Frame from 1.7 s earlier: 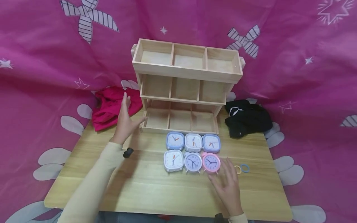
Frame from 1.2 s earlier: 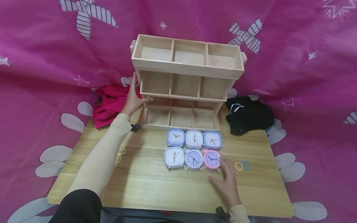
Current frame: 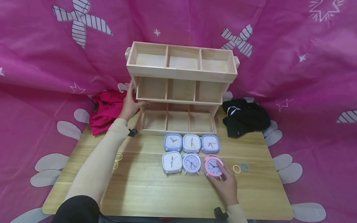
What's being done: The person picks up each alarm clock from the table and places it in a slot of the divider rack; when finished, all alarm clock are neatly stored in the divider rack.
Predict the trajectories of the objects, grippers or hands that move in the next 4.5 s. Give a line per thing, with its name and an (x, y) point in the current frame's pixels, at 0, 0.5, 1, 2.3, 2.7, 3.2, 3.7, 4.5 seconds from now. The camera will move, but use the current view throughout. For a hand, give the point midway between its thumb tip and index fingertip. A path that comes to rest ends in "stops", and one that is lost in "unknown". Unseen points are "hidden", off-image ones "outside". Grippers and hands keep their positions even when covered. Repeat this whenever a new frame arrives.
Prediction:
pink round alarm clock: (214, 166) (218, 139) (203, 122) (199, 125) stops
right hand: (209, 168) (213, 145) (198, 125) (195, 128) (196, 149) (190, 167) (186, 166) (187, 171)

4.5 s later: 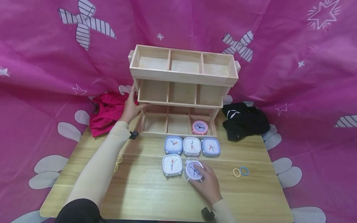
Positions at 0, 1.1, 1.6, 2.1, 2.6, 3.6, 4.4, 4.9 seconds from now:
lavender round alarm clock: (194, 170) (182, 126) (176, 125) stops
white square alarm clock: (172, 165) (172, 165) (172, 165) (172, 165) (172, 165) (172, 164) (165, 172) (158, 147)
right hand: (188, 173) (176, 128) (171, 128) (171, 130) (177, 141) (168, 167) (161, 174) (154, 152)

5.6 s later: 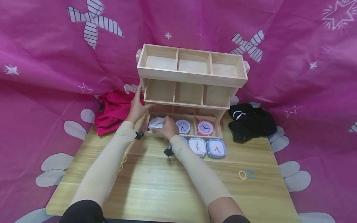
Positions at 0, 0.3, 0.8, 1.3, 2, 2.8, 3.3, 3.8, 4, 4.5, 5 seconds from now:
blue square alarm clock: (216, 148) (216, 148) (216, 148) (216, 148) (216, 146) (216, 147) (222, 153) (218, 111) (215, 98) (215, 94) (215, 95)
right hand: (153, 127) (154, 126) (153, 129) (173, 131) (208, 147) (211, 148) (217, 152) (211, 114) (208, 101) (206, 97) (206, 100)

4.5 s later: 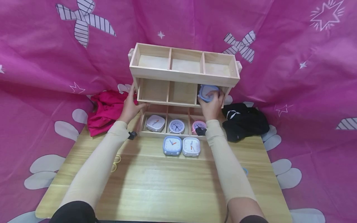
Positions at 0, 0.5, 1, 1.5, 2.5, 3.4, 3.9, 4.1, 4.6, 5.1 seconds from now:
white square alarm clock: (191, 147) (191, 147) (191, 147) (191, 147) (192, 154) (190, 123) (184, 97) (182, 92) stops
right hand: (200, 97) (200, 100) (199, 122) (188, 150) (188, 155) (185, 128) (178, 101) (175, 97) (174, 97) (176, 102)

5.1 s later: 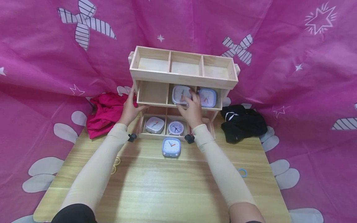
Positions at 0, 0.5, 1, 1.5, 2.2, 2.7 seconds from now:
blue square alarm clock: (171, 147) (171, 147) (171, 147) (168, 148) (166, 152) (160, 110)
right hand: (175, 104) (173, 134) (170, 149) (164, 148) (161, 153) (156, 118)

